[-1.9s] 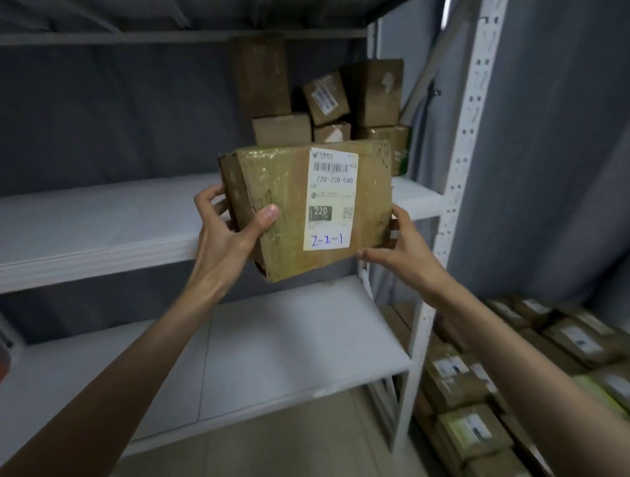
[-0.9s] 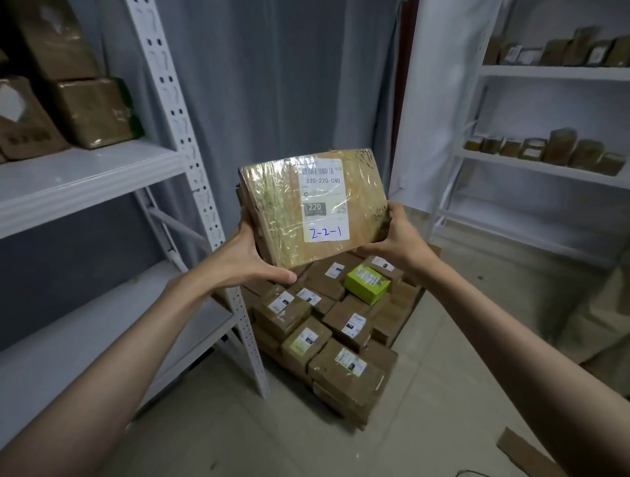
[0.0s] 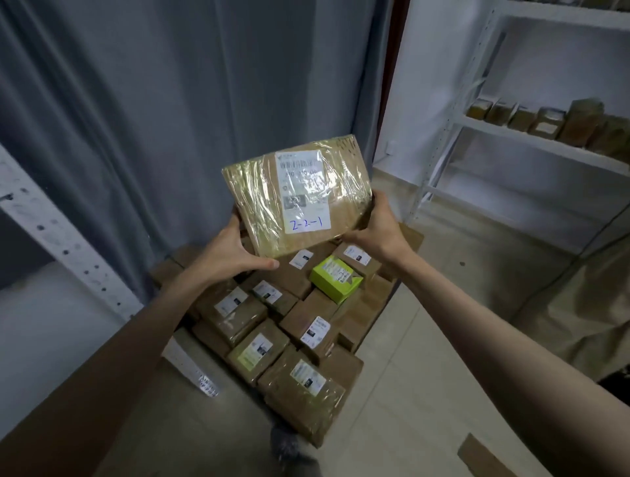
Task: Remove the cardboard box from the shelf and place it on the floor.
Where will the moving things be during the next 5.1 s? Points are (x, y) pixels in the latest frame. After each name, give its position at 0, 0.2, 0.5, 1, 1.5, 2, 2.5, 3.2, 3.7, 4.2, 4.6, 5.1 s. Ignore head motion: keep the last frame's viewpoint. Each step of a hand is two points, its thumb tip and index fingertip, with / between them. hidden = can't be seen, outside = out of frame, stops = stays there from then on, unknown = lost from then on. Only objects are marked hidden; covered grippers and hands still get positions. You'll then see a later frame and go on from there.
yellow-taped cardboard box marked 2-2-1: (300, 197) (283, 170) (278, 159) (265, 179) (264, 240) (261, 259) (259, 256) (259, 256) (259, 256) (259, 256) hidden hidden
left hand: (279, 265)/(253, 210) (269, 229)/(243, 186) (265, 205)/(245, 165) (267, 211)/(247, 196) (270, 261)/(250, 252) (266, 279)/(248, 268) (240, 246)/(224, 231) (215, 186)/(195, 160) (143, 200)/(104, 162) outside unknown
right hand: (339, 237)/(366, 193) (319, 204)/(341, 162) (310, 187)/(326, 155) (294, 191)/(296, 171) (283, 244)/(283, 231) (284, 261)/(279, 249) (268, 231)/(264, 218) (256, 168)/(246, 146) (213, 165)/(184, 134) outside unknown

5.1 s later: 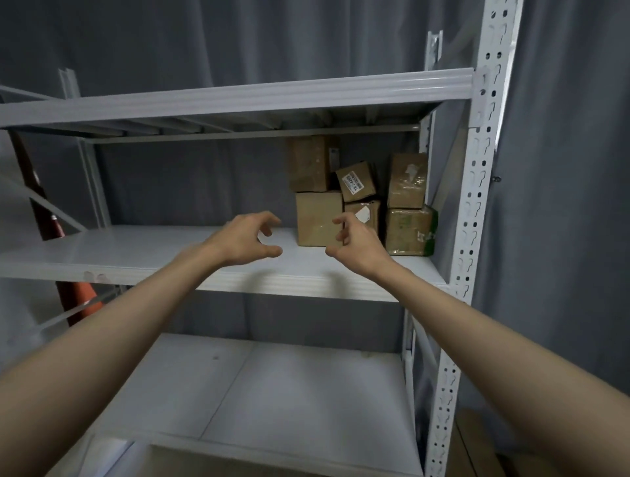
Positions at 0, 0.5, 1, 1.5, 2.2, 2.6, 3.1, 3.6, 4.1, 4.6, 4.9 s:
brown YOUFE cardboard box: (312, 163) (312, 163) (312, 163) (301, 161) (276, 156) (254, 167) (227, 198) (265, 222) (409, 308) outside outside
left hand: (282, 249)/(279, 221) (289, 210)/(285, 190) (296, 186)/(279, 160) (317, 164)/(284, 151) (271, 147)/(253, 152) (232, 161)/(242, 169) (191, 189)/(197, 201) (240, 268)/(238, 221) (364, 361)/(366, 294) outside/(615, 376) outside
right hand: (327, 248)/(334, 221) (329, 203)/(339, 182) (313, 188)/(328, 169) (308, 184)/(316, 171) (308, 188)/(316, 173) (286, 183)/(307, 171) (249, 223)/(274, 188) (289, 254)/(316, 219) (444, 368)/(490, 321) outside outside

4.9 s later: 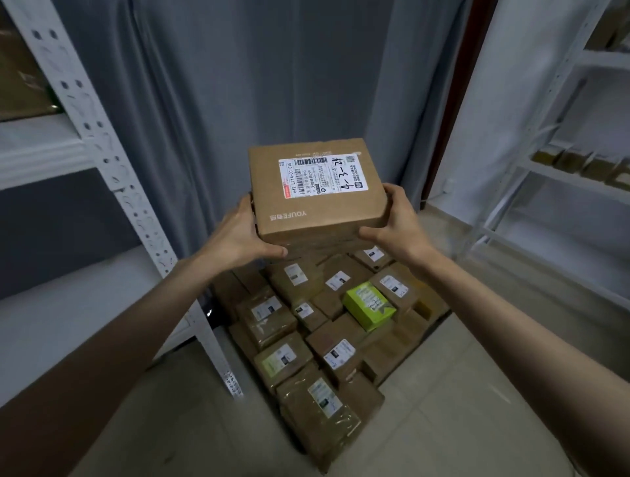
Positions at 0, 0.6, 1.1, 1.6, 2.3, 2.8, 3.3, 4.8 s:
brown YOUFE cardboard box: (317, 195) (322, 230) (322, 263) (323, 293) (318, 291) (315, 293) (315, 293) hidden
left hand: (288, 252)/(263, 195) (304, 264)/(295, 235) (321, 282)/(298, 274) (323, 317)/(304, 306) (316, 318)/(299, 307) (283, 290)/(273, 271) (239, 258)/(227, 230) outside
right hand: (356, 231)/(377, 185) (344, 248)/(359, 222) (344, 274)/(350, 257) (347, 298)/(344, 285) (333, 294)/(330, 286) (310, 270)/(308, 260) (277, 237)/(266, 224) outside

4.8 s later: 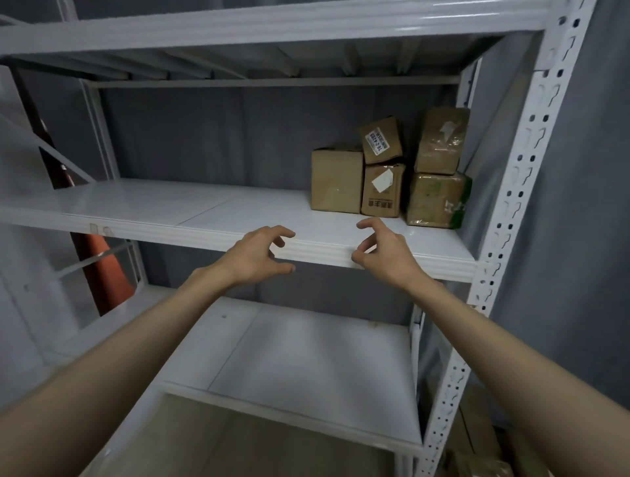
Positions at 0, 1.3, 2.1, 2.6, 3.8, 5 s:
tan cardboard box marked 5-1-2: (337, 180) (335, 178) (302, 175) (292, 177) (214, 190) hidden
left hand: (294, 266)/(294, 233) (324, 186)/(306, 164) (308, 173)/(264, 147) (294, 179)/(254, 149) (154, 221)/(154, 180) unknown
right hand: (354, 252)/(357, 225) (344, 185)/(359, 177) (308, 184)/(307, 169) (307, 197)/(303, 182) (256, 240)/(297, 206) unknown

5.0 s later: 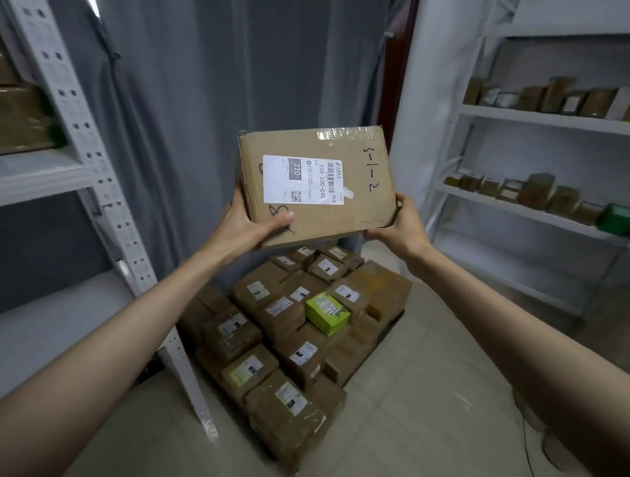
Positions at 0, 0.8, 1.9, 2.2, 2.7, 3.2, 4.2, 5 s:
tan cardboard box marked 5-1-2: (317, 187) (355, 184) (302, 244) (296, 264) (293, 261) (290, 265) (290, 265) hidden
left hand: (294, 215)/(254, 173) (342, 186)/(324, 179) (305, 254)/(285, 251) (297, 272)/(281, 269) (298, 273)/(286, 269) (290, 251)/(279, 241) (226, 218)/(200, 196) outside
right hand: (362, 233)/(388, 195) (380, 207)/(393, 189) (317, 244)/(320, 238) (314, 265)/(313, 259) (314, 264)/(310, 255) (302, 239)/(299, 230) (251, 205)/(231, 189) (82, 209)/(37, 175)

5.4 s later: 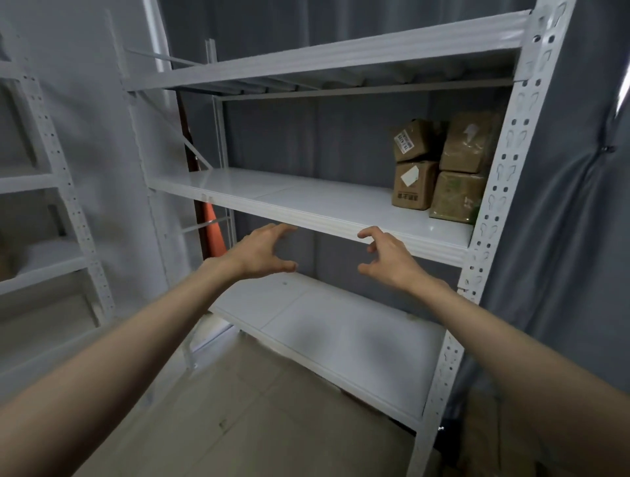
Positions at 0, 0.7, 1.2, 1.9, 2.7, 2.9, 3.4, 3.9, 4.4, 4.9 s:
long narrow cardboard box: (413, 141) (413, 141) (413, 141) (407, 138) (372, 130) (358, 150) (344, 178) (329, 223) (407, 290) outside
left hand: (298, 265)/(294, 226) (349, 202)/(350, 180) (375, 174)/(375, 154) (398, 148)/(398, 126) (370, 142)/(358, 139) (361, 158)/(348, 153) (333, 180)/(330, 168) (308, 194)/(309, 189) (384, 246)/(385, 229) (566, 384)/(540, 337)
right hand: (357, 266)/(358, 235) (391, 194)/(400, 176) (400, 169)/(421, 141) (396, 151)/(418, 134) (365, 164)/(386, 139) (349, 179)/(377, 152) (338, 199)/(373, 180) (316, 257)/(354, 234) (391, 367)/(466, 338) outside

